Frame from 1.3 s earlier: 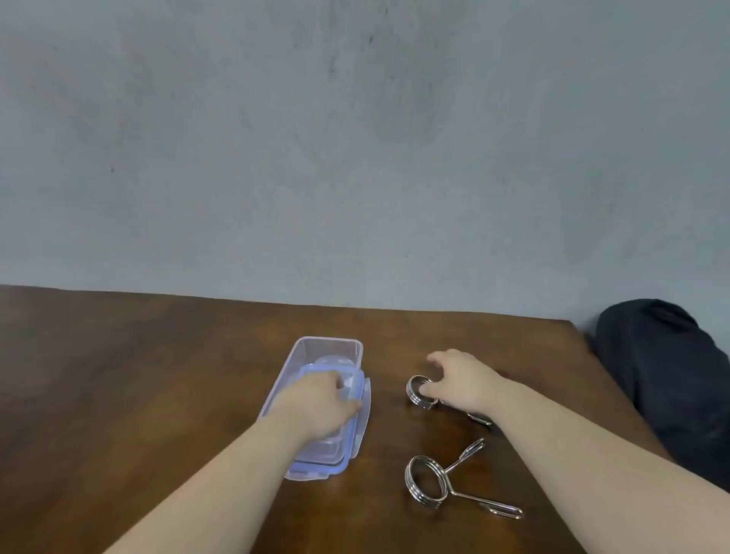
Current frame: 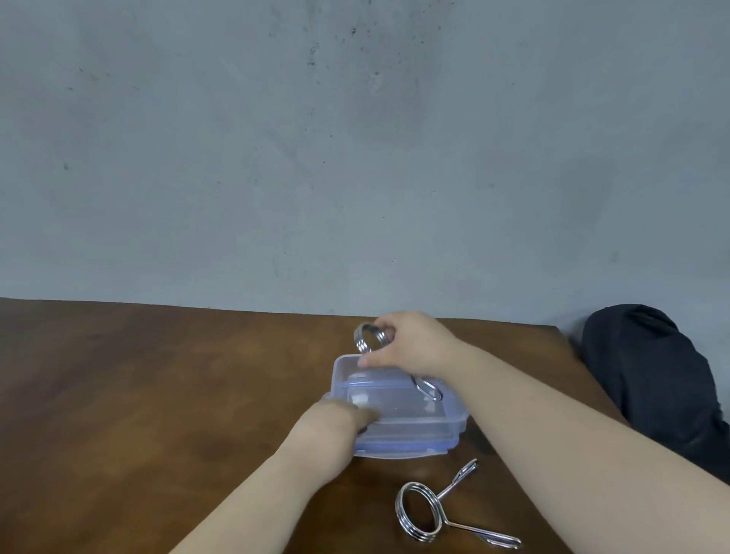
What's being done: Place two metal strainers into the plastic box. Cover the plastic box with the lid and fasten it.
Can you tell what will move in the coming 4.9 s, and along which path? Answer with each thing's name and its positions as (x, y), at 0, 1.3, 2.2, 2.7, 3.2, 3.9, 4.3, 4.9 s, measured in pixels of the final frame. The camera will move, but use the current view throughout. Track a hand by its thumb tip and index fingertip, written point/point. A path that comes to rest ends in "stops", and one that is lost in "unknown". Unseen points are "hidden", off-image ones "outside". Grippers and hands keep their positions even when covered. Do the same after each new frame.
clear plastic box: (398, 397) (396, 402) (401, 407) (398, 403) (399, 402) (422, 375) (429, 392) (433, 442)
clear lid with blue rim: (396, 423) (394, 430) (394, 430) (394, 430) (394, 430) (403, 448) (409, 486) (402, 459)
coiled metal strainer with handles: (390, 352) (376, 407) (376, 407) (376, 407) (376, 407) (388, 374) (396, 392) (397, 434)
coiled metal strainer with handles: (443, 511) (443, 511) (425, 389) (399, 401) (399, 402) (424, 374) (430, 392) (429, 431)
left hand: (359, 425)/(378, 405) (356, 441)/(338, 391) (356, 441)/(337, 386) (351, 444)/(337, 384) (351, 441)/(338, 384) (386, 501)/(387, 478) (329, 456)/(336, 465) (306, 372)/(325, 404)
right hand: (356, 364)/(373, 343) (412, 455)/(413, 455) (390, 397)/(392, 350) (389, 415)/(398, 395) (394, 406)/(405, 411) (426, 402)/(443, 412) (436, 421)/(455, 427) (458, 423)/(462, 439)

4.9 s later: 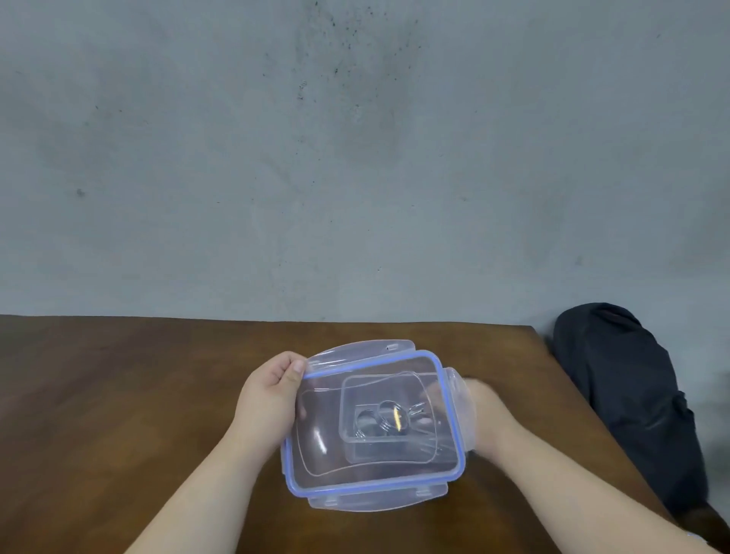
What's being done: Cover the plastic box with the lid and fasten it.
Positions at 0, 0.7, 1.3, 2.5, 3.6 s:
clear lid with blue rim: (375, 425) (401, 400) (410, 402) stops
left hand: (297, 362)/(312, 386) (342, 375)/(347, 382) (352, 379)/(361, 391) (396, 410)/(383, 362) (393, 456)/(390, 360)
right hand: (431, 405)/(433, 416) (441, 358)/(444, 373) (451, 370)/(447, 379) (442, 379)/(428, 364) (432, 456)/(416, 374)

